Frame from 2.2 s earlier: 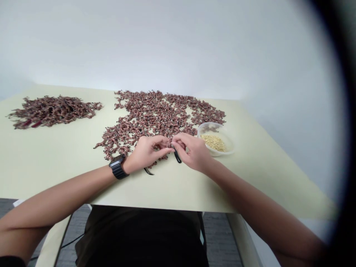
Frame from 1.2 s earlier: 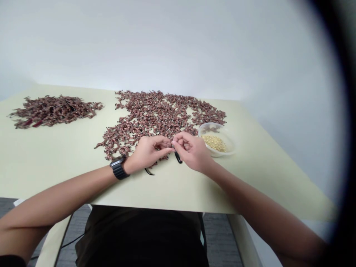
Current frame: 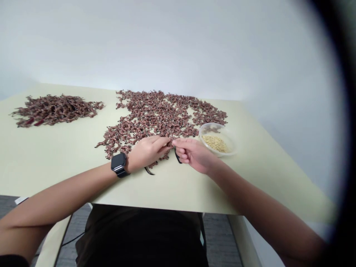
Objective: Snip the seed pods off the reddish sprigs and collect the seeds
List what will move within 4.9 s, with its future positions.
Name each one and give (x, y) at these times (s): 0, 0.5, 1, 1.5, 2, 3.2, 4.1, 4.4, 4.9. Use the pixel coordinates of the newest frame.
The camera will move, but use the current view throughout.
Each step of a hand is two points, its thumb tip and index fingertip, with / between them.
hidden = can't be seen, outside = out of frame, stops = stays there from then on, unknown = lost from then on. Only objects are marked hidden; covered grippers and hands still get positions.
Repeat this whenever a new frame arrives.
black-handled snips: (176, 151) (177, 154) (178, 154) (177, 154) (178, 156) (176, 146) (173, 139) stops
left hand: (169, 149)/(170, 143) (172, 150)/(171, 147) (171, 151)/(170, 148) (171, 151)/(171, 147) (173, 154)/(170, 151) (165, 133)/(163, 133) (172, 140)/(163, 147) (175, 141)/(166, 149) (176, 143)/(170, 148)
right hand: (173, 142)/(178, 148) (178, 147)/(172, 148) (176, 147)/(176, 152) (176, 146)/(177, 151) (176, 150)/(182, 156) (175, 157)/(186, 161) (182, 131)/(180, 137) (170, 149)/(175, 128) (172, 147)/(173, 139)

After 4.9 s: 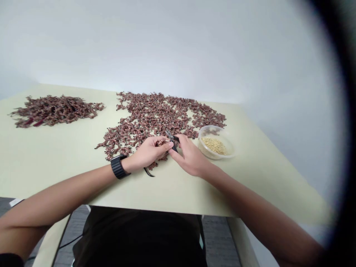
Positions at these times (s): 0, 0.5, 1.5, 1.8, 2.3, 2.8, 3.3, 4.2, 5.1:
left hand: (176, 145)/(170, 150) (173, 145)/(170, 149) (164, 146)/(167, 140) (161, 146)/(166, 140) (161, 146)/(165, 142) (162, 129)/(164, 143) (165, 139)/(164, 140) (164, 134)/(161, 130) (160, 138)/(166, 136)
right hand: (172, 149)/(173, 141) (172, 146)/(175, 148) (176, 150)/(174, 139) (177, 149)/(174, 138) (176, 149)/(174, 139) (178, 147)/(176, 137) (178, 146)/(177, 138) (174, 146)/(173, 145) (175, 142)/(171, 156)

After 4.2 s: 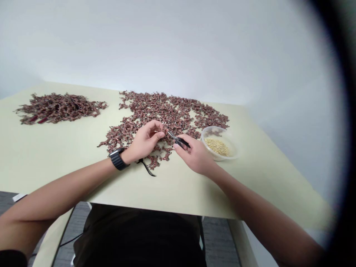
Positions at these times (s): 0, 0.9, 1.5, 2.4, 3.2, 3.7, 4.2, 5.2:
left hand: (166, 134)/(164, 130) (162, 138)/(168, 136) (168, 137)/(168, 138) (166, 135)/(166, 128) (163, 131)/(164, 127) (162, 133)/(167, 133) (161, 131)/(163, 137) (163, 134)/(164, 138)
right hand: (175, 146)/(175, 145) (177, 142)/(173, 156) (177, 147)/(177, 139) (176, 141)/(173, 150) (181, 135)/(178, 144) (177, 140)/(174, 150) (179, 141)/(179, 148) (175, 144)/(172, 151)

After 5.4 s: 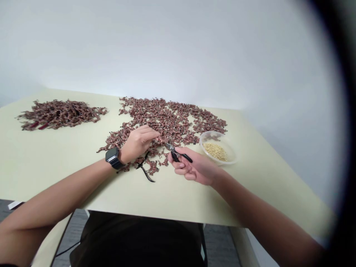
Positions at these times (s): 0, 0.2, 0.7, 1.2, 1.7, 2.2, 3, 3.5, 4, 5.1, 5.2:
black-handled snips: (174, 152) (176, 142) (176, 146) (174, 146) (173, 146) (172, 153) (176, 146) (172, 149) (179, 142) (175, 147) (173, 145)
left hand: (154, 137)/(161, 139) (158, 136)/(161, 141) (167, 144)/(166, 152) (168, 144)/(167, 151) (168, 145)/(166, 154) (154, 139)/(162, 140) (168, 147)/(167, 155) (160, 141)/(164, 144) (161, 139)/(162, 145) (168, 145)/(167, 153) (164, 143)/(165, 149)
right hand: (175, 150)/(172, 162) (177, 147)/(178, 155) (176, 152)/(177, 149) (173, 150)/(172, 155) (171, 152)/(171, 156) (173, 150)/(172, 161) (174, 152)/(175, 149) (172, 149)/(170, 158) (177, 146)/(177, 151) (173, 152)/(173, 154) (173, 150)/(173, 156)

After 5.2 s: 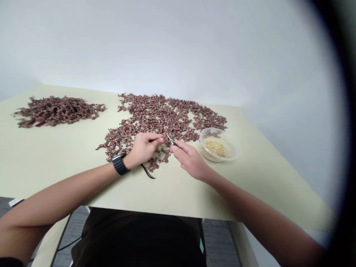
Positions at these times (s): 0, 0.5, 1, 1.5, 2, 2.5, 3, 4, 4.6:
left hand: (164, 140)/(165, 146) (154, 135)/(160, 137) (164, 139)/(162, 147) (164, 141)/(162, 149) (163, 140)/(163, 147) (157, 137)/(161, 141) (163, 140)/(161, 149) (170, 143)/(168, 151) (153, 138)/(159, 139)
right hand: (173, 147)/(172, 153) (173, 147)/(176, 154) (173, 150)/(174, 144) (174, 149)/(174, 143) (172, 149)/(176, 152) (176, 145)/(177, 154) (174, 151)/(175, 143) (173, 149)/(175, 150) (174, 145)/(174, 156)

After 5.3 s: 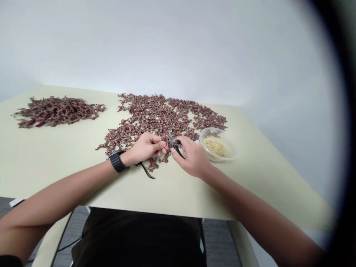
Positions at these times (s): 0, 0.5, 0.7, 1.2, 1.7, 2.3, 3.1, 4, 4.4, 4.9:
left hand: (169, 144)/(166, 153) (169, 145)/(166, 153) (168, 144)/(162, 154) (164, 138)/(158, 144) (165, 141)/(159, 146) (166, 136)/(166, 147) (168, 137)/(167, 147) (169, 143)/(170, 129) (161, 145)/(170, 136) (167, 141)/(168, 127)
right hand: (174, 150)/(175, 145) (171, 150)/(175, 153) (171, 148)/(172, 153) (175, 147)/(178, 145) (176, 146)/(178, 140) (177, 146)/(178, 141) (174, 147)/(178, 149) (172, 147)/(172, 151) (172, 145)/(170, 153) (174, 145)/(174, 150)

